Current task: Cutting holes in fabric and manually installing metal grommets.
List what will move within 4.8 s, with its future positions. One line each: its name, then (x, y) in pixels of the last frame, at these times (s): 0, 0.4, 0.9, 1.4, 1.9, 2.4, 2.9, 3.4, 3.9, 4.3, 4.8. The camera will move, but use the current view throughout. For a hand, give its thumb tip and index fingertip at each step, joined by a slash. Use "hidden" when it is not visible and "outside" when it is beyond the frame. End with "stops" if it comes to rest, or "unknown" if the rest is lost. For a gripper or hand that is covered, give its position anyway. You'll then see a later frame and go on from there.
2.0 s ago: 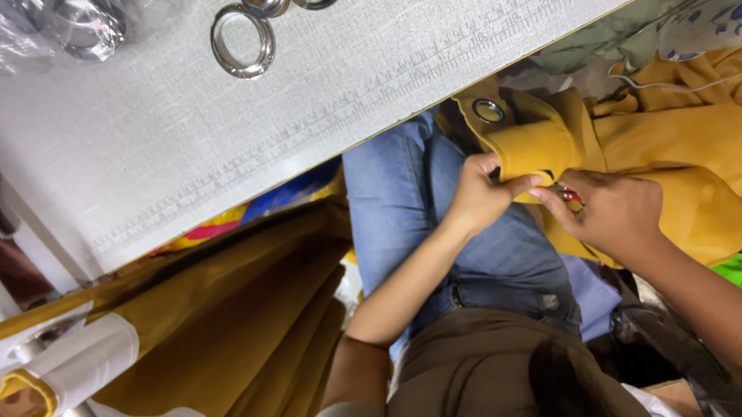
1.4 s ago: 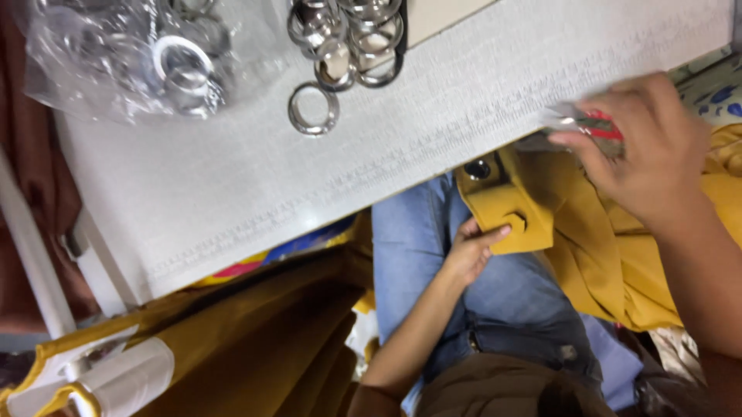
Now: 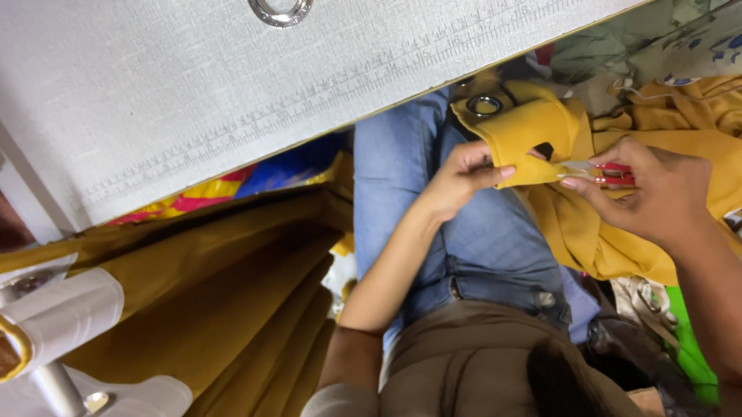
mustard yellow curtain fabric: (614, 174) (617, 178) (619, 178) (619, 172) (625, 173) (629, 178) (630, 176) (637, 177) (632, 174) (631, 182) (629, 172)
red thread snips: (601, 174) (588, 184) (582, 185) (578, 181) (593, 183) (591, 184) (590, 183) (589, 166) (588, 145) (586, 120) outside
left hand: (516, 172)/(529, 157) (522, 176)/(532, 162) (527, 174)/(535, 157) (530, 173)/(531, 155) (544, 173)/(544, 157) (534, 164)/(542, 149) (533, 163)/(538, 151) (544, 166)/(520, 192) (530, 166)/(532, 169) (489, 137)/(497, 131) (518, 173)/(518, 152)
right hand: (563, 181)/(602, 167) (546, 192)/(577, 181) (545, 180)/(572, 184) (549, 173)/(570, 182) (559, 166)/(581, 182) (559, 164)/(581, 178) (556, 165)/(581, 182) (559, 163)/(576, 186) (548, 155)/(549, 175) (572, 120)/(596, 116) (342, 9)/outside

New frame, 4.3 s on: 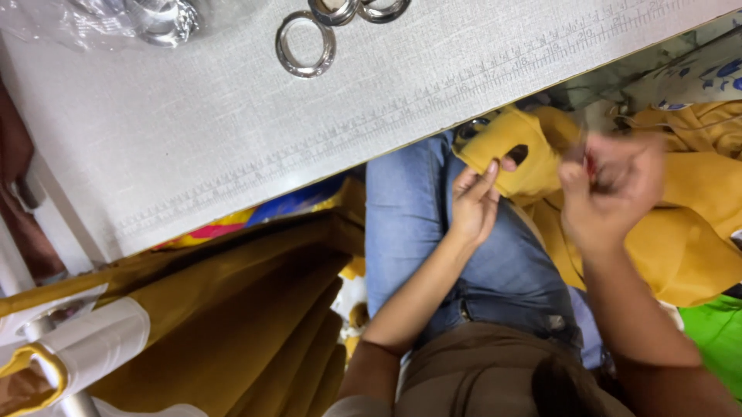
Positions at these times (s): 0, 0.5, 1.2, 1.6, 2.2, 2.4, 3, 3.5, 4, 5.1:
red thread snips: (586, 156) outside stops
silver metal grommet ring: (333, 7) (333, 7) (522, 38) (528, 189) (539, 188) (538, 185) (524, 202) (538, 191) (537, 188) (526, 205)
left hand: (495, 166)/(502, 160) (523, 199)/(522, 178) (487, 172)/(507, 157) (507, 180)/(515, 161) (521, 192)/(524, 173) (518, 190)/(520, 173) (523, 184)/(521, 195) (527, 182)/(524, 188) (531, 174)/(524, 179) (555, 217)/(531, 180)
right hand: (573, 155)/(594, 151) (361, 61)/outside (472, 36)/(501, 15) (542, 181)/(555, 163) (552, 175)/(584, 147) (551, 180)/(577, 161) (537, 207)/(533, 183) (552, 189)/(571, 204) (524, 196)/(556, 176) (528, 218)/(527, 204)

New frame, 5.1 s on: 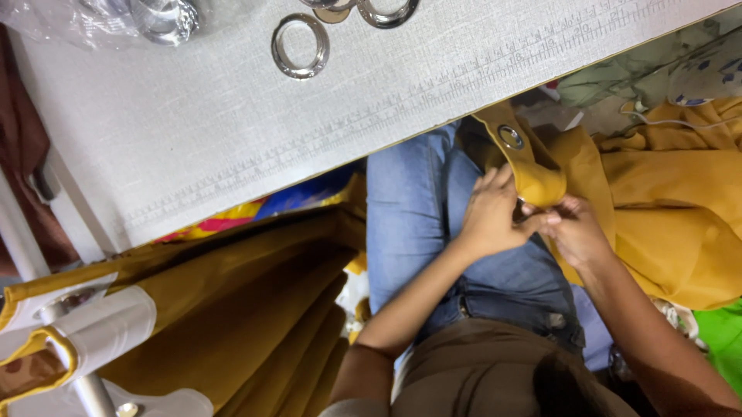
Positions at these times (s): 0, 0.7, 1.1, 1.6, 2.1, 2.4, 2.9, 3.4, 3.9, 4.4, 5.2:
mustard yellow curtain fabric: (632, 203) (641, 202) (645, 206) (624, 194) (609, 213) (605, 208) (614, 191) (614, 190) (616, 192) (615, 194) (622, 188)
red thread snips: outside outside outside outside (552, 16) (622, 151) (566, 204) (555, 207) (546, 205) hidden hidden
silver metal grommet ring: (527, 204) (536, 172) (545, 151) (597, 77) (485, 124) (483, 130) (484, 134) (484, 139) (485, 137) (486, 138) (498, 139)
left hand: (554, 217)/(531, 179) (519, 174)/(519, 168) (527, 173)/(521, 164) (556, 229)/(571, 217) (514, 176)/(505, 161) (529, 170)/(512, 159) (529, 182)/(522, 179) (521, 187)/(518, 189) (528, 195)/(524, 189) (531, 196)/(527, 190) (544, 207)/(539, 201)
right hand: (529, 217)/(529, 203) (559, 158)/(563, 158) (561, 162)/(576, 165) (615, 83)/(641, 103) (519, 103)/(558, 38) (617, 158)/(622, 147) (555, 202)/(551, 185) (550, 207)/(540, 189) (548, 190)/(543, 219) (541, 189)/(550, 220) (567, 186)/(558, 209)

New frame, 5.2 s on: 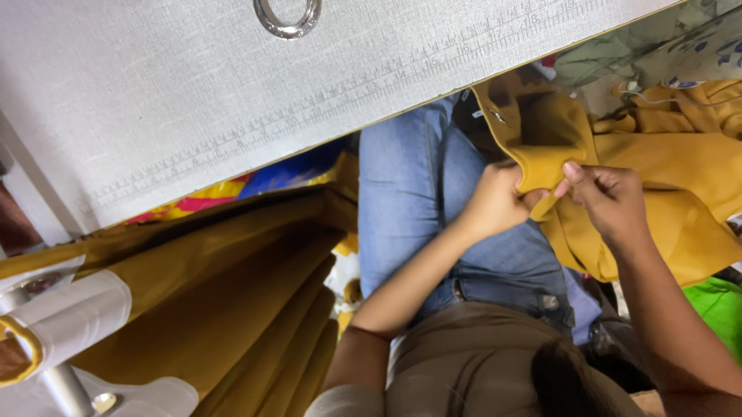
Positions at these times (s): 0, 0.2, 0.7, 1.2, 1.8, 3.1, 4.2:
red thread snips: hidden hidden (608, 193) (587, 205) (575, 216) (581, 190) (589, 190)
left hand: (544, 188)/(539, 181) (545, 194)/(539, 183) (544, 205)/(537, 195) (540, 213)/(539, 208) (549, 208)/(524, 200) (544, 173)/(550, 164) (535, 150)/(534, 151)
right hand: (569, 166)/(557, 190) (567, 167)/(568, 196) (566, 182)/(602, 205) (555, 205)/(597, 216) (548, 214)/(588, 209) (545, 197)/(576, 192) (553, 179)/(582, 195)

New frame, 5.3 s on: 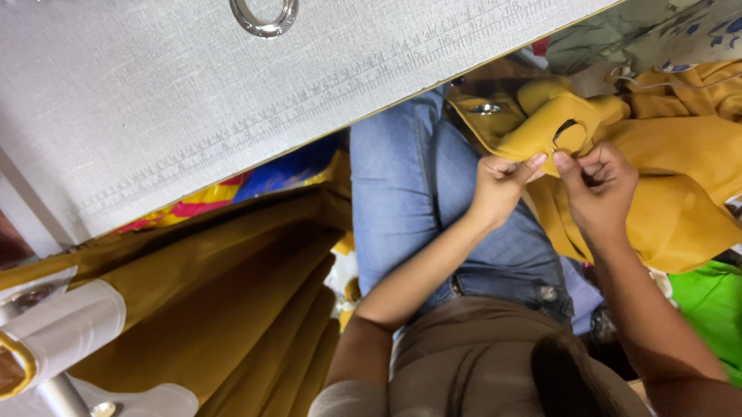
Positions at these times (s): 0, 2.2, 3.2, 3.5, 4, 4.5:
mustard yellow curtain fabric: (632, 162) (637, 169) (646, 173) (639, 169) (630, 167) (616, 170)
silver metal grommet ring: hidden outside (534, 144) (534, 139) (523, 123) (488, 120)
left hand: (542, 160)/(543, 155) (520, 149)/(518, 134) (507, 139)/(518, 125) (520, 153)/(527, 130) (509, 120)/(507, 124) (476, 120)/(475, 124)
right hand: (561, 153)/(583, 177) (357, 82)/outside (548, 122)/(556, 116) (542, 122)/(560, 121) (509, 141)/(552, 125) (480, 136)/(513, 121)

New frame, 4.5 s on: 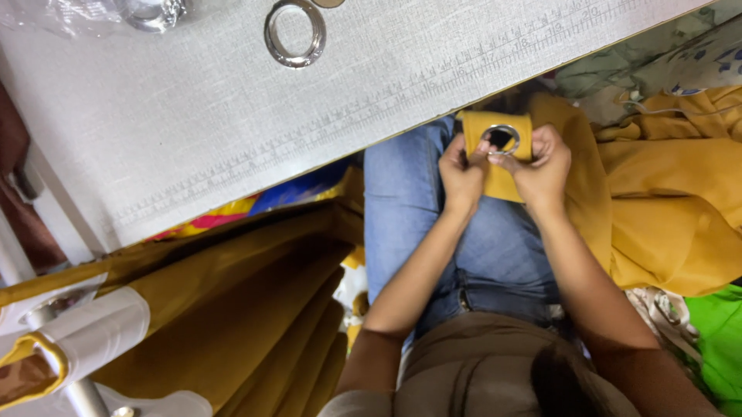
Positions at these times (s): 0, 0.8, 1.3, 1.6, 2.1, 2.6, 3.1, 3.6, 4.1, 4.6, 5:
mustard yellow curtain fabric: (626, 191) (609, 188) (596, 186) (596, 186) (595, 185) (628, 177) (628, 179) (622, 184) stops
red thread snips: hidden hidden hidden hidden (628, 105) (554, 172) (556, 181) (535, 177) (548, 200) (549, 198) (555, 196)
silver metal grommet ring: (500, 141) (615, 69) (501, 145) (487, 127) (469, 115) (476, 115) (475, 115) (470, 115) (474, 117) stops
left hand: (488, 141)/(487, 144) (553, 237)/(549, 209) (548, 230)/(550, 214) (537, 206)/(531, 187) (539, 187)/(514, 155) (533, 165)/(522, 156) (527, 165)/(523, 164) (525, 162)/(516, 159) (528, 175)/(520, 173) (525, 175)/(519, 175) (528, 196)/(519, 172)
right hand: (492, 155)/(524, 142) (629, 75)/(657, 70) (660, 11)/outside outside (625, 99)/(618, 96) (552, 176)/(557, 150) (549, 180)/(547, 155) (542, 163)/(537, 194) (538, 167)/(534, 195) (540, 164)/(532, 195) (543, 169)/(544, 197)

